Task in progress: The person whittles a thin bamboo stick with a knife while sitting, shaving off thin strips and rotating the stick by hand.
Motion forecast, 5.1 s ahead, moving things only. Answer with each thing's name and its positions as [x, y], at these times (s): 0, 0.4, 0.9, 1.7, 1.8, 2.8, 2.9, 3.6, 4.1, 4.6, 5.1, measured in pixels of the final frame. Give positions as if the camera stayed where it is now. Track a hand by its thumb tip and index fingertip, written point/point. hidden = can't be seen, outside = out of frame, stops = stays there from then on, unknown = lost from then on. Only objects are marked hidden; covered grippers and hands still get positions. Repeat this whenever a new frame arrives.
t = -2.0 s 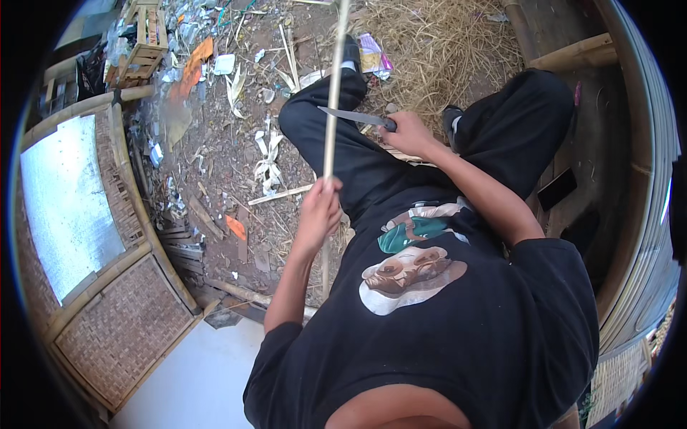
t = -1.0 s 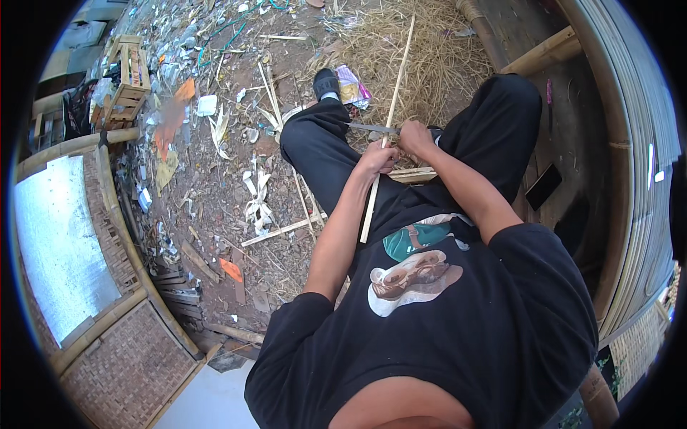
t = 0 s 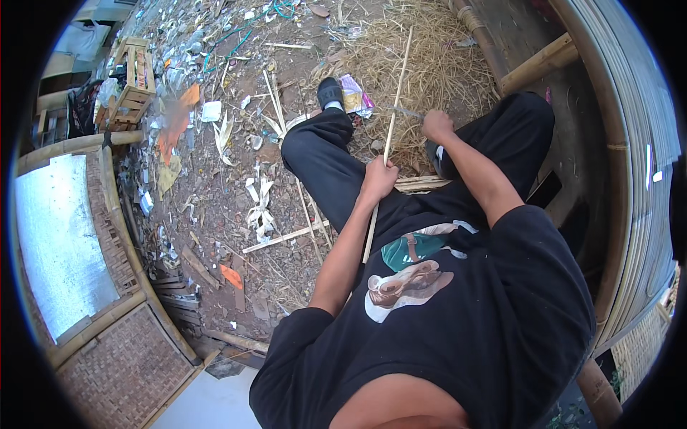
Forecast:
long thin bamboo stick: [388, 143] [394, 143] [385, 136] [386, 133] [385, 131] [386, 129] [388, 128] [388, 117] [386, 102] [385, 61] [396, 81]
knife with black handle: [416, 115] [414, 107] [411, 102] [411, 96] [410, 96] [411, 106] [416, 104] [398, 24] [404, 56] [405, 47] [400, 57]
left hand: [393, 163]/[388, 164] [392, 172]/[390, 171] [378, 180]/[376, 179] [375, 182]/[373, 182] [374, 182]/[373, 181] [391, 151]/[387, 149] [393, 145]/[390, 145] [393, 137]/[396, 142] [394, 125]/[395, 129] [394, 65]/[392, 74] [400, 83]/[407, 86]
right hand: [426, 125]/[430, 122] [426, 118]/[429, 114] [423, 112]/[425, 110] [417, 116]/[419, 116] [422, 109]/[423, 109] [398, 104]/[415, 99] [400, 106]/[412, 99] [404, 22]/[416, 27] [405, 53]/[420, 50] [406, 56]/[406, 40] [411, 56]/[418, 58]

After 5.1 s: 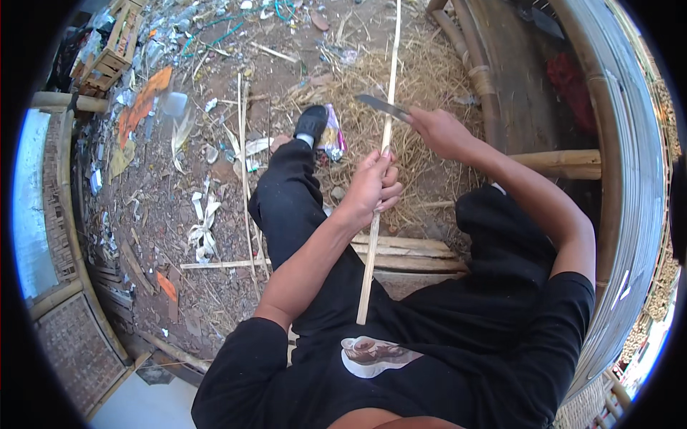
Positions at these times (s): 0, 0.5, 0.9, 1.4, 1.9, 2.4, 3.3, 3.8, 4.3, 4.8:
long thin bamboo stick: [385, 147] [376, 196] [376, 197] [378, 197] [380, 197] [376, 198] stops
knife with black handle: [397, 113] [385, 182] [390, 170] [401, 152] [401, 139] [394, 146] [393, 142] [389, 161] stops
left hand: [389, 150]/[396, 157] [374, 201]/[382, 212] [375, 204]/[380, 218] unknown
right hand: [411, 116]/[417, 119] [399, 183]/[405, 187] [402, 169]/[408, 176] [406, 152]/[414, 166] [403, 140]/[413, 157] [398, 146]/[409, 162] [395, 144]/[407, 160] [397, 157]/[406, 172] stops

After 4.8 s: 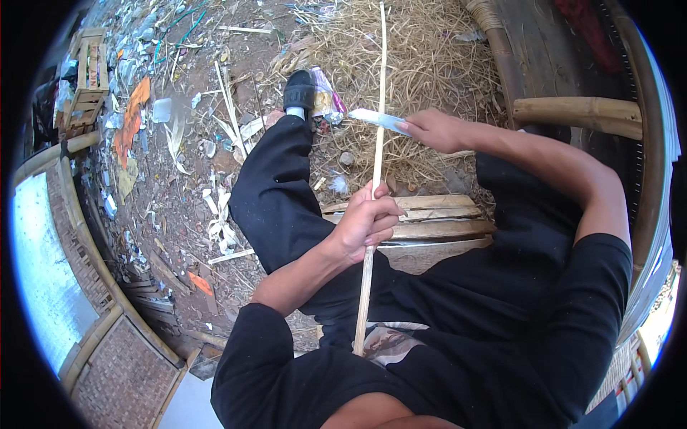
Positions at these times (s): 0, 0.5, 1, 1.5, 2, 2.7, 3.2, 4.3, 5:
knife with black handle: [392, 123] [420, 103] [419, 80] [407, 68] [404, 72] [410, 93] [405, 78] [391, 103] [402, 120]
right hand: [403, 115]/[418, 126] [421, 104]/[432, 120] [421, 77]/[431, 97] [406, 63]/[419, 77] [405, 66]/[417, 80] [412, 88]/[421, 105] [407, 69]/[417, 82] [400, 101]/[408, 112] [411, 119]/[423, 133]

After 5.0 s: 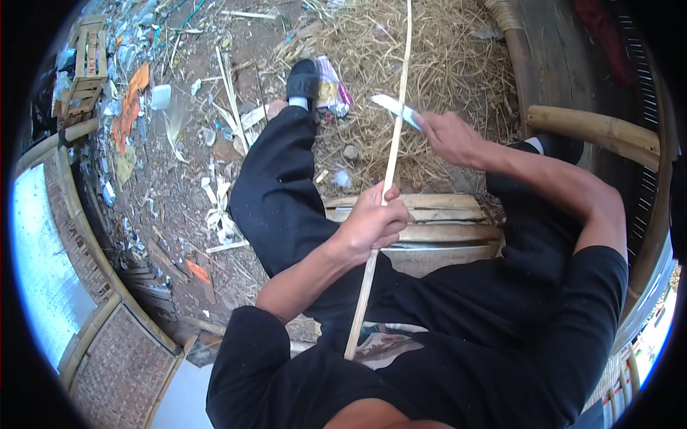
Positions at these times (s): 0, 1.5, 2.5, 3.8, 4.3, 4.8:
knife with black handle: [409, 115] [398, 71] [404, 141] [404, 124] [400, 170] [398, 157]
left hand: [410, 213]/[392, 194] [373, 251]/[376, 258] [383, 251]/[386, 257] [391, 248]/[389, 246] stops
right hand: [418, 114]/[430, 129] [402, 68]/[407, 74] [409, 137]/[422, 148] [415, 122]/[425, 134] [409, 163]/[421, 164] [407, 165]/[417, 168]

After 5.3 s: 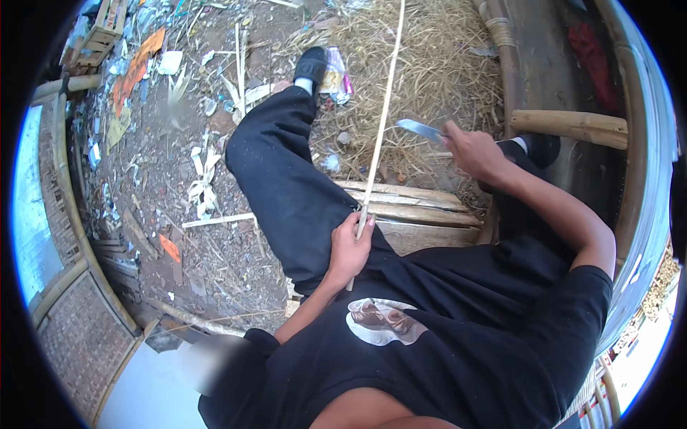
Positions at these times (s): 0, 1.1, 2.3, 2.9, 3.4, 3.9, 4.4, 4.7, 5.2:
long thin bamboo stick: [380, 135] [380, 136] [381, 126] [402, 146] [411, 145] [397, 140] [387, 142] [385, 138] [353, 119]
knife with black handle: [436, 135] [468, 174] [441, 77] [431, 60] [438, 54] [416, 77] [411, 76] [405, 90] [392, 109]
left hand: [371, 217]/[370, 217] [368, 209]/[364, 207] [376, 145]/[384, 157] [379, 179]/[381, 204] [384, 193]/[388, 218] [375, 190]/[381, 214] [370, 191]/[377, 210] [368, 188]/[374, 208] [347, 160]/[352, 175]
right hand: [445, 137]/[450, 134] [485, 166]/[507, 183] [441, 94]/[443, 88] [444, 61]/[445, 85] [447, 66]/[445, 84] [428, 78]/[437, 99] [425, 99]/[415, 101] [423, 103]/[417, 110] [415, 123]/[414, 103]

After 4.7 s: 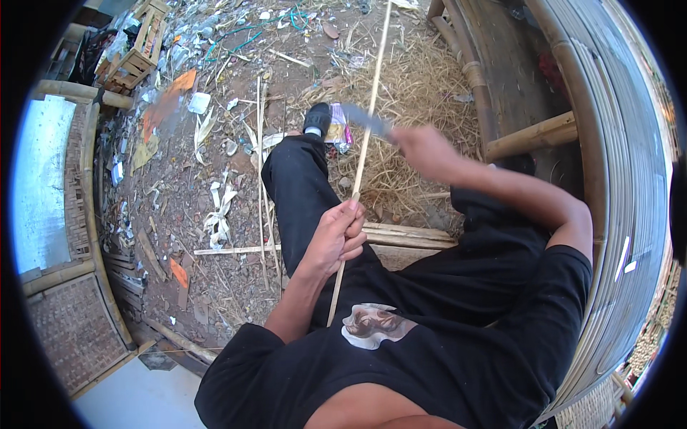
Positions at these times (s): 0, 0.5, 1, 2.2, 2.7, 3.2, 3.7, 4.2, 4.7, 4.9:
long thin bamboo stick: [362, 160] [341, 149] [362, 143] [370, 147] [369, 157] [372, 162] [366, 158] [371, 156] [363, 143] [369, 146]
knife with black handle: [382, 129] [371, 142] [376, 153] [379, 125] [397, 105] [385, 137] [410, 107] [408, 96] [384, 143] [378, 155]
left hand: [350, 198]/[356, 214] [337, 180]/[341, 192] [356, 179]/[360, 196] [360, 190]/[360, 209] [354, 205]/[353, 222] [353, 217]/[351, 233] [352, 206]/[352, 212] [361, 194]/[357, 199] [357, 165]/[354, 179] [363, 168]/[360, 180]
right hand: [395, 136]/[393, 144] [388, 151]/[387, 136] [397, 152]/[407, 151] [409, 120]/[413, 122] [414, 121]/[419, 122] [415, 132]/[418, 130] [400, 123]/[404, 129] [385, 105]/[395, 113] [394, 150]/[402, 154] [392, 164]/[398, 164]

